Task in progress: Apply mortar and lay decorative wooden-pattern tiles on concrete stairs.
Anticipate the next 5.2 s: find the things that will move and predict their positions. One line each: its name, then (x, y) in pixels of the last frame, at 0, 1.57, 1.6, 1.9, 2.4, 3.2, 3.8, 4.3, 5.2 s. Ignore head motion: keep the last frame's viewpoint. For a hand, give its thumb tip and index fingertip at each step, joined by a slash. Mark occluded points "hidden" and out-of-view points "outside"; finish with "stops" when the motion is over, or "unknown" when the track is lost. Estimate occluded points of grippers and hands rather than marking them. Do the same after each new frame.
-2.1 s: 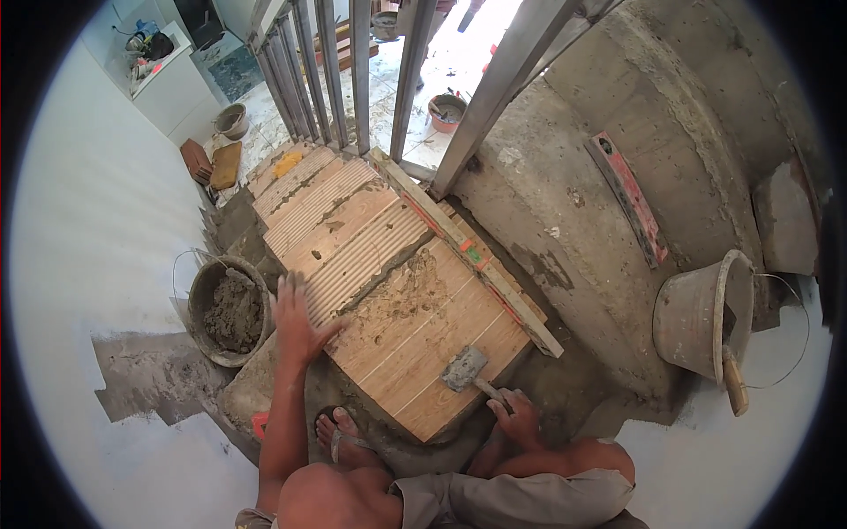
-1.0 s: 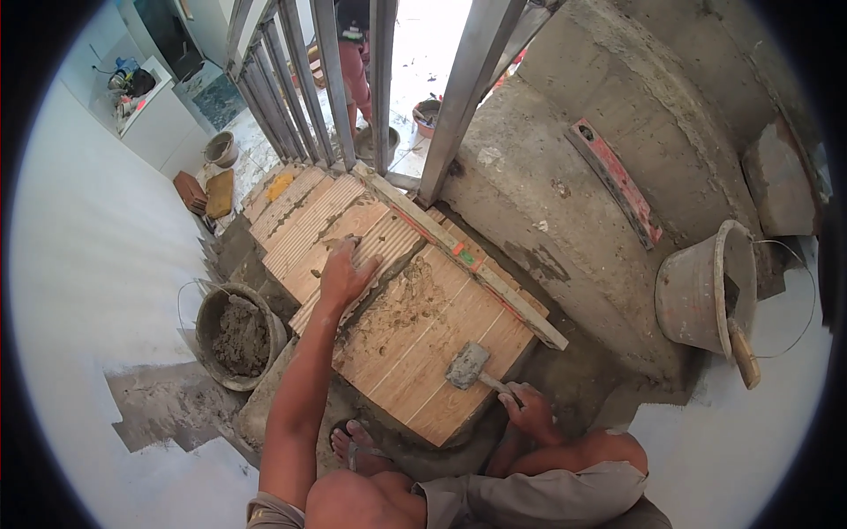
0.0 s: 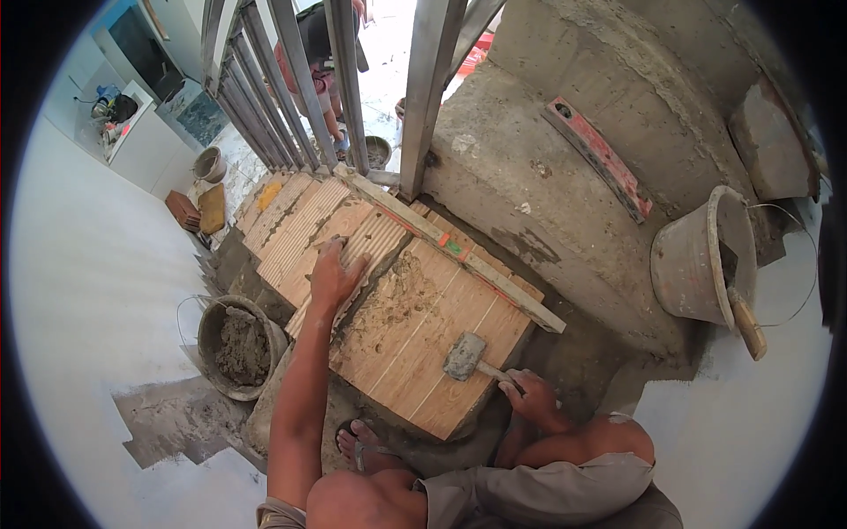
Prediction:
mortar-covered rubber mallet: (471, 361) (474, 363) (473, 363) (510, 375) (571, 366) stops
long silver and orange spirit level: (449, 245) (449, 245) (449, 245) (449, 245) (449, 245) (429, 227) (442, 221) (443, 220) (805, 184)
left hand: (367, 257)/(344, 242) (363, 253)/(345, 243) (362, 253)/(345, 243) (362, 257)/(343, 244) (324, 323)/(297, 304) (331, 381)/(304, 377) (332, 379)/(309, 374) (330, 379)/(308, 376) (316, 368)/(294, 364)
right hand: (502, 387)/(510, 374) (503, 389)/(510, 380) (504, 389)/(510, 381) (532, 401)/(536, 397) (560, 405)/(570, 395) (504, 300)/(504, 271) (491, 290)/(505, 253) (494, 282)/(505, 273) (815, 240)/(800, 242)

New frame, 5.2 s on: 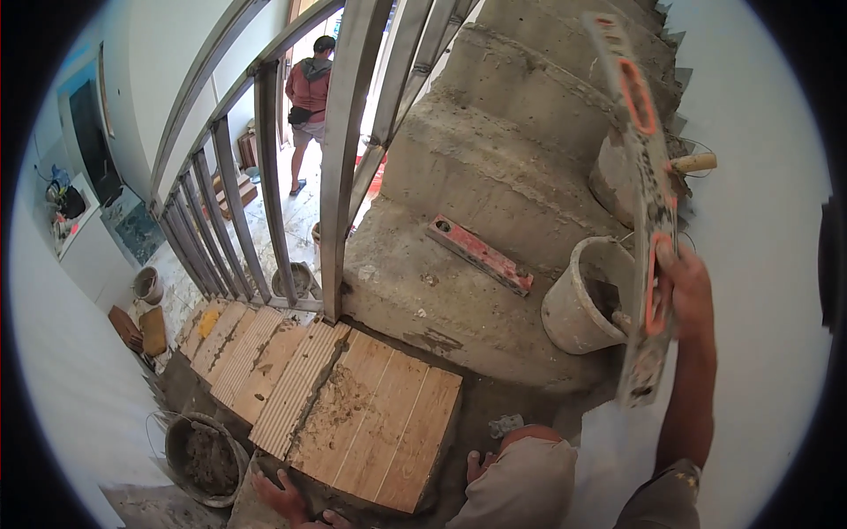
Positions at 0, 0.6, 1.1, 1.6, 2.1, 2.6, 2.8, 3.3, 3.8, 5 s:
long silver and orange spirit level: (654, 198) (522, 122) (525, 135) (539, 145) (514, 142) stops
left hand: (280, 474)/(260, 473) (280, 473)/(260, 473) (291, 477)/(270, 477) (295, 478)/(272, 477) (270, 477)/(254, 476) (340, 303)/(321, 322) (437, 309)/(426, 273) (401, 429)/(367, 396) (359, 479)/(323, 467) (298, 460)/(267, 468)
right hand: (663, 239)/(652, 248) (537, 146)/(547, 139) (537, 144)/(542, 131) (535, 141)/(546, 123) (463, 385)/(458, 365) (479, 412)/(477, 401) (481, 410)/(478, 400) (466, 405)/(461, 397) (451, 408)/(447, 400) (455, 392)/(459, 383)

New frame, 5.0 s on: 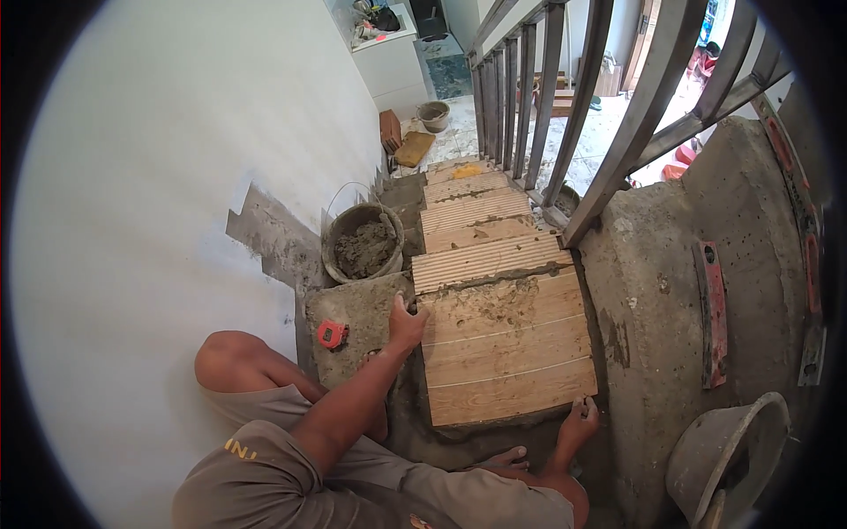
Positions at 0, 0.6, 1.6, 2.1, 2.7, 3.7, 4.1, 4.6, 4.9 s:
left hand: (427, 309)/(401, 291) (424, 306)/(405, 290) (416, 306)/(398, 293) (416, 303)/(406, 292) (419, 301)/(403, 293) (421, 332)/(410, 323) (426, 331)/(410, 321) (454, 344)/(429, 323) (462, 341)/(442, 313)
right hand: (580, 399)/(589, 398) (568, 397)/(584, 396) (565, 398)/(583, 396) (560, 398)/(578, 397) (566, 399)/(582, 398) (560, 399)/(576, 398) (565, 399)/(580, 396) (570, 404)/(585, 402) (567, 406)/(584, 401)

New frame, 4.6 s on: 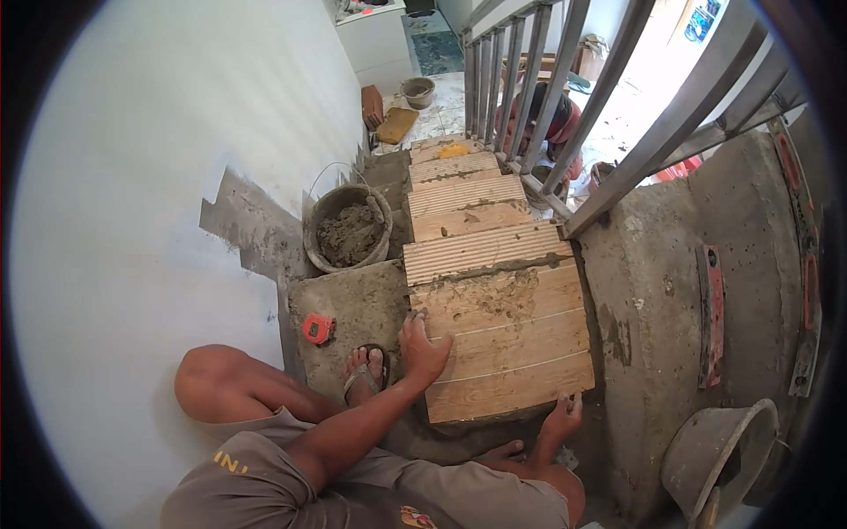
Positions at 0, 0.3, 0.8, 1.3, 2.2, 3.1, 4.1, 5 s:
wooden-handled trowel: (716, 489) (716, 489) (716, 489) (731, 476) (719, 504) (629, 519) (750, 408) (698, 300)
left hand: (450, 336)/(423, 314) (459, 333)/(437, 303) (467, 282)/(466, 249) (520, 331)/(544, 301) (548, 356)/(579, 334) (529, 305)/(548, 280) (530, 295)/(549, 267) (537, 294)/(554, 267)
right hand: (566, 395)/(580, 392) (563, 397)/(580, 392) (591, 410)/(607, 399) (729, 489)/(739, 490) outside (584, 518)/(596, 527) (692, 432)/(714, 428) (679, 324)/(685, 334)

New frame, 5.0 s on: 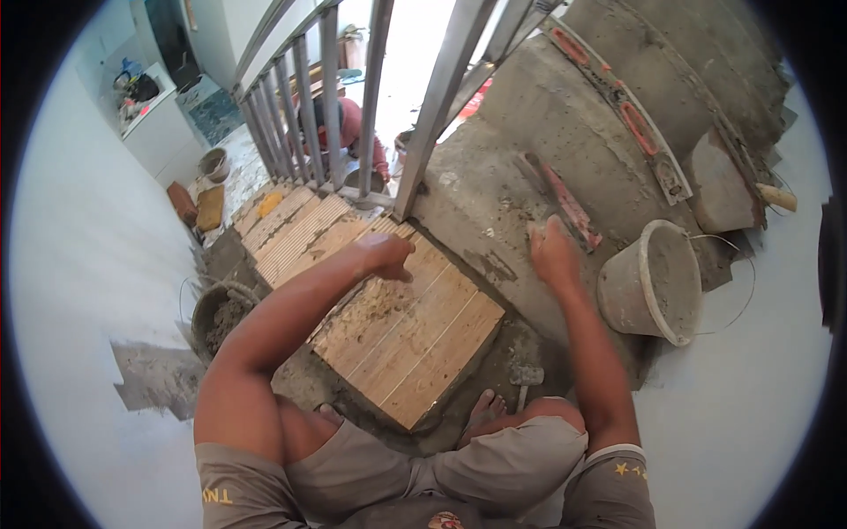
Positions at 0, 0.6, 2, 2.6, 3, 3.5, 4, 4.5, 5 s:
wooden-handled trowel: (541, 201) (396, 331) (385, 308) (381, 291) (405, 289) (411, 287) (423, 287) (452, 305) (496, 344)
left hand: (407, 284)/(407, 254) (306, 341)/(290, 312) (304, 293)/(303, 291) (340, 329)/(306, 286) stops
right hand: (536, 229)/(547, 232) (418, 351)/(431, 352) (390, 322)/(392, 329) (387, 301)/(385, 313) (411, 305)/(409, 315) (422, 301)/(418, 310) (426, 300)/(420, 311) (450, 313)/(444, 323) (485, 356)/(484, 364)

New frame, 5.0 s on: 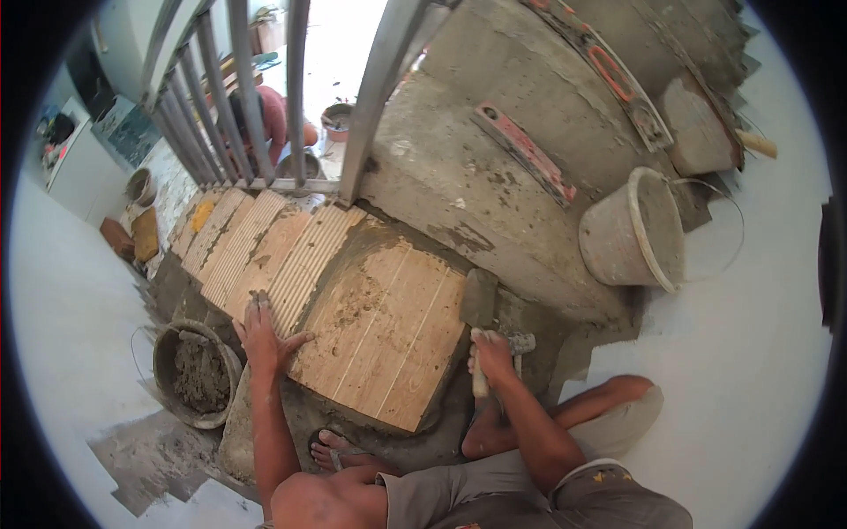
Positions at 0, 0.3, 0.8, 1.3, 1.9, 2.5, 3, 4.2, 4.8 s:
wooden-handled trowel: (479, 317) (449, 296) (404, 252) (371, 266) (385, 252) (441, 276) (389, 290) (480, 320) (419, 253)
right hand: (471, 333)/(472, 341) (468, 328)/(468, 321) (425, 268)/(429, 273) (388, 280)/(389, 276) (405, 270)/(414, 270) (454, 288)/(463, 279) (398, 312)/(398, 316) (481, 334)/(479, 341) (436, 266)/(432, 268)

